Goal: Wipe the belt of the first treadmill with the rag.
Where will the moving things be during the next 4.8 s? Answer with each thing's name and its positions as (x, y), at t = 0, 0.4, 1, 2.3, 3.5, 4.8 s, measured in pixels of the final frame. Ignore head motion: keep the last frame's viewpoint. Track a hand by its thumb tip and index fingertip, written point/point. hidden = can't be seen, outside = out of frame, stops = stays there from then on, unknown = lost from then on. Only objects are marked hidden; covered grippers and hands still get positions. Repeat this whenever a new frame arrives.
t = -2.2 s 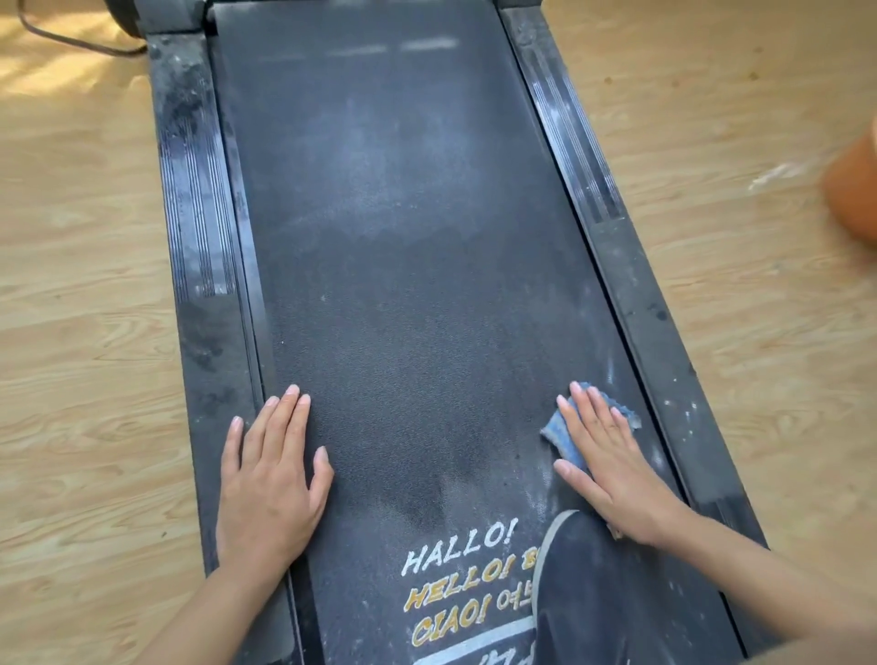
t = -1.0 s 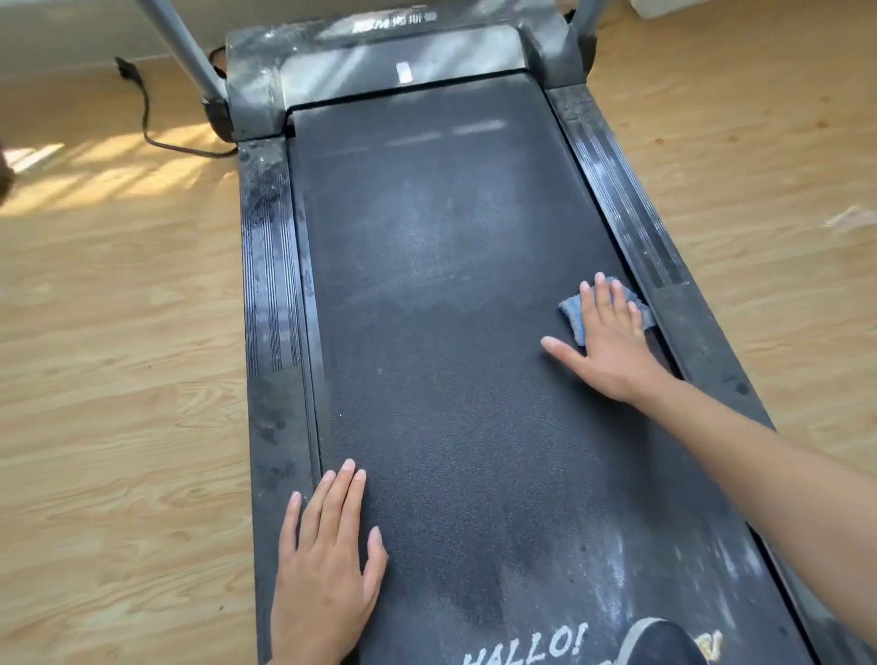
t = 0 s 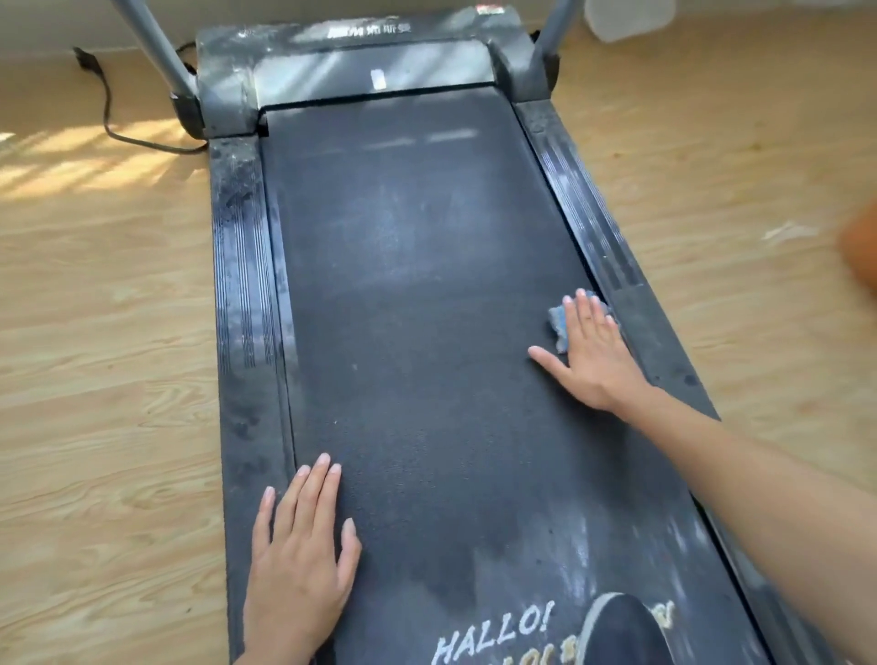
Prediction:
blue striped rag: (580, 324) (461, 368) (604, 377) (560, 437) (579, 496) (628, 506)
left hand: (343, 522)/(329, 468) (345, 517)/(330, 464) (342, 522)/(327, 470) (287, 532)/(286, 478) (331, 512)/(343, 466) (334, 581)/(334, 525)
right hand: (533, 349)/(569, 299) (408, 411)/(448, 344) (555, 402)/(594, 348) (484, 476)/(546, 402) (507, 573)/(565, 468) (638, 501)/(602, 425)

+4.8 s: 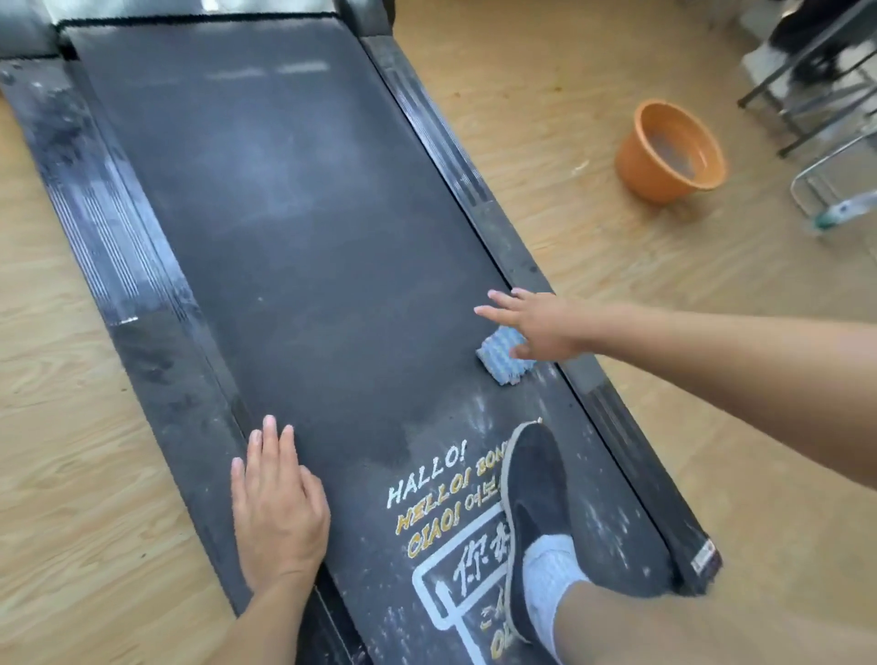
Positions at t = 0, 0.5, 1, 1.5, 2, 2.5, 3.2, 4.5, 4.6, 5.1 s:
blue striped rag: (504, 355) (508, 345) (515, 443) (446, 528) (428, 566) (445, 568) outside (477, 536) (475, 515) (456, 506)
left hand: (291, 474)/(277, 437) (318, 466)/(280, 430) (340, 441)/(334, 397) (433, 554)/(415, 546) (424, 532)/(427, 539) (429, 561)/(428, 564) (425, 586)/(424, 585) (388, 649)/(427, 546) (407, 598)/(412, 518) (397, 509)/(370, 469)
right hand: (510, 349)/(479, 304) (497, 368)/(505, 352) (540, 435)/(513, 417) (475, 526)/(446, 518) (475, 538)/(488, 529) (459, 572)/(457, 567) outside/(403, 613) (480, 528)/(438, 521) (485, 510)/(440, 498) (492, 495)/(469, 471)

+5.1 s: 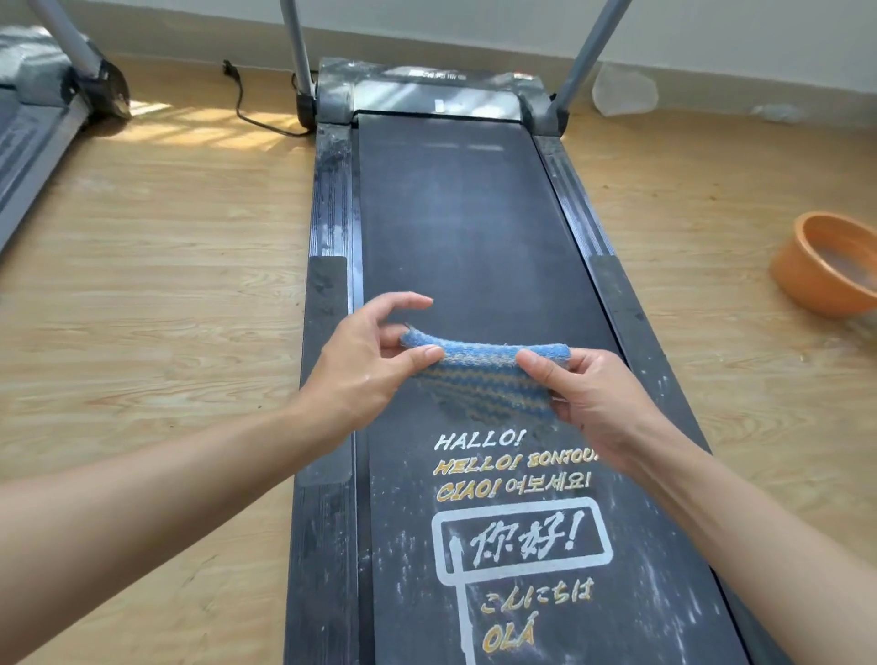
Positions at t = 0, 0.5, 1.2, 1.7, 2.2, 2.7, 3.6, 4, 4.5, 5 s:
blue striped rag: (486, 374) (479, 361) (474, 387) (449, 399) (458, 418) (404, 441) (408, 551) (405, 388) (425, 541) (440, 410)
left hand: (441, 353)/(432, 316) (433, 346)/(426, 342) (427, 372)/(424, 360) (414, 379)/(430, 364) (376, 418)/(383, 410) (362, 519)/(332, 473) (342, 528)/(327, 480) (344, 528)/(329, 475) (340, 527)/(326, 477) (358, 521)/(327, 478)
right hand: (515, 352)/(506, 361) (525, 351)/(516, 341) (504, 376)/(546, 359) (508, 324)/(512, 326) (457, 421)/(464, 415) (427, 426)/(419, 434) (384, 594)/(384, 528) (384, 404)/(388, 365) (401, 577)/(400, 518) (408, 428)/(425, 388)

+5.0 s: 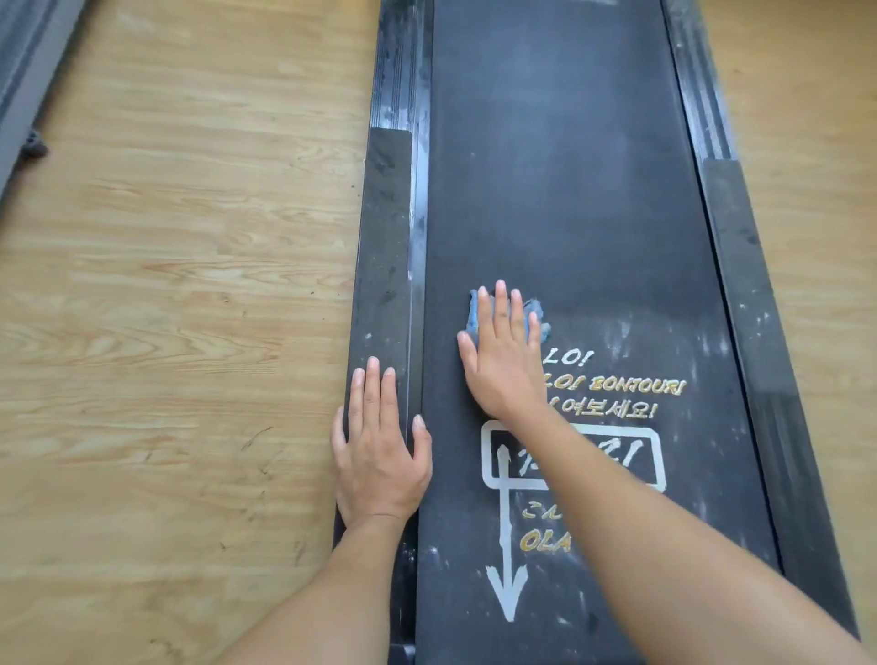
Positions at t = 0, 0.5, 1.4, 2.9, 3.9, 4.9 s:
blue striped rag: (506, 319) (534, 281) (564, 278) (625, 283) (690, 332) (742, 493)
left hand: (411, 418)/(382, 372) (412, 419)/(386, 371) (429, 429)/(429, 377) (455, 429)/(433, 379) (461, 431)/(437, 381) (462, 436)/(439, 385)
right hand: (469, 334)/(491, 294) (490, 282)/(524, 255) (516, 285)/(557, 254) (572, 280)/(615, 254) (641, 341)/(676, 302) (687, 513)/(737, 457)

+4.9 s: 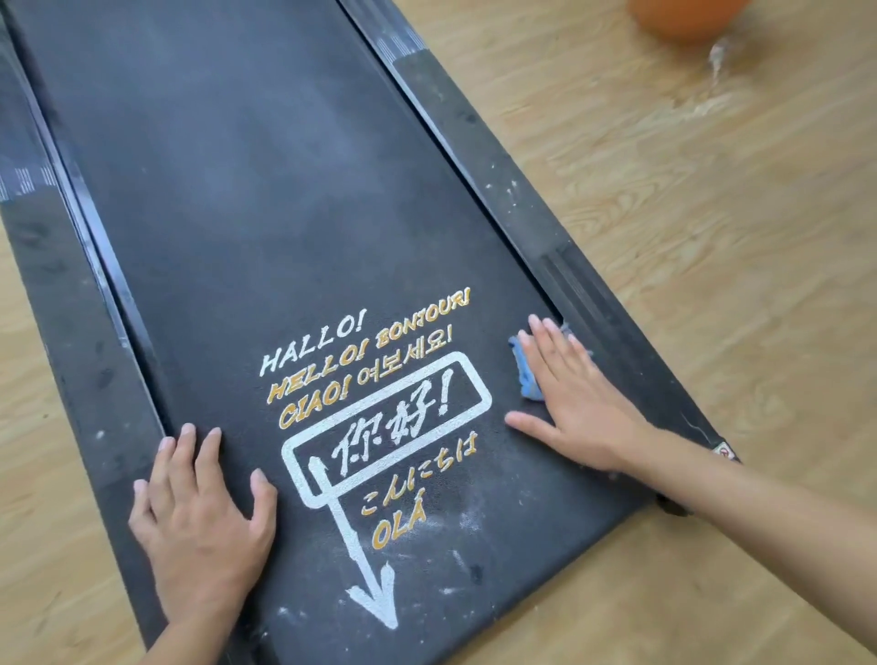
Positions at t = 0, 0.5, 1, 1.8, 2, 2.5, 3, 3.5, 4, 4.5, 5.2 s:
blue striped rag: (547, 362) (479, 261) (449, 221) (288, 267) (172, 312) (112, 336) (183, 337) (415, 205) (361, 271) (229, 376) (285, 327)
left hand: (254, 476)/(209, 438) (254, 471)/(210, 436) (182, 490)/(156, 463) (193, 476)/(157, 448) (188, 479)/(155, 448) (184, 479)/(160, 448) (181, 481)/(159, 448) (182, 483)/(158, 448) (181, 469)/(157, 442) (77, 537)/(88, 565) (96, 520)/(111, 530)
right hand: (510, 410)/(531, 331) (435, 282)/(458, 231) (413, 275)/(430, 213) (244, 322)/(266, 258) (158, 365)/(128, 318) (111, 295)/(109, 302) (140, 391)/(155, 320) (364, 231)/(407, 183) (310, 301)/(351, 243) (219, 421)/(211, 359) (239, 360)/(277, 302)

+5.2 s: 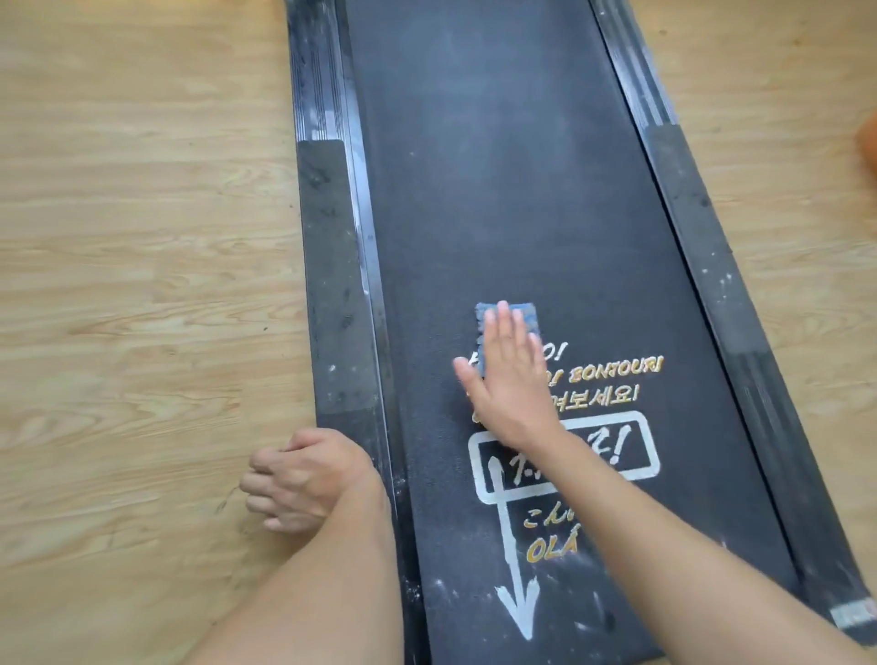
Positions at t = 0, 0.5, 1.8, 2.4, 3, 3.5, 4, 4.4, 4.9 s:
blue striped rag: (508, 337) (575, 333) (689, 337) (416, 396) (707, 396) (436, 414) (713, 403) (573, 431) (478, 470)
left hand: (306, 442)/(303, 452) (287, 437)/(291, 456) (282, 443)/(277, 458) (283, 439)/(281, 455) (286, 435)/(288, 451) (289, 431)/(295, 444) (278, 442)/(273, 456) (286, 440)/(287, 455) (282, 439)/(282, 458)
right hand: (467, 353)/(498, 311) (539, 352)/(567, 308) (645, 343)/(684, 315) (374, 443)/(394, 379) (644, 391)/(697, 365) (394, 472)/(409, 396) (672, 420)/(709, 380) (509, 448)/(562, 399) (457, 525)/(468, 449)

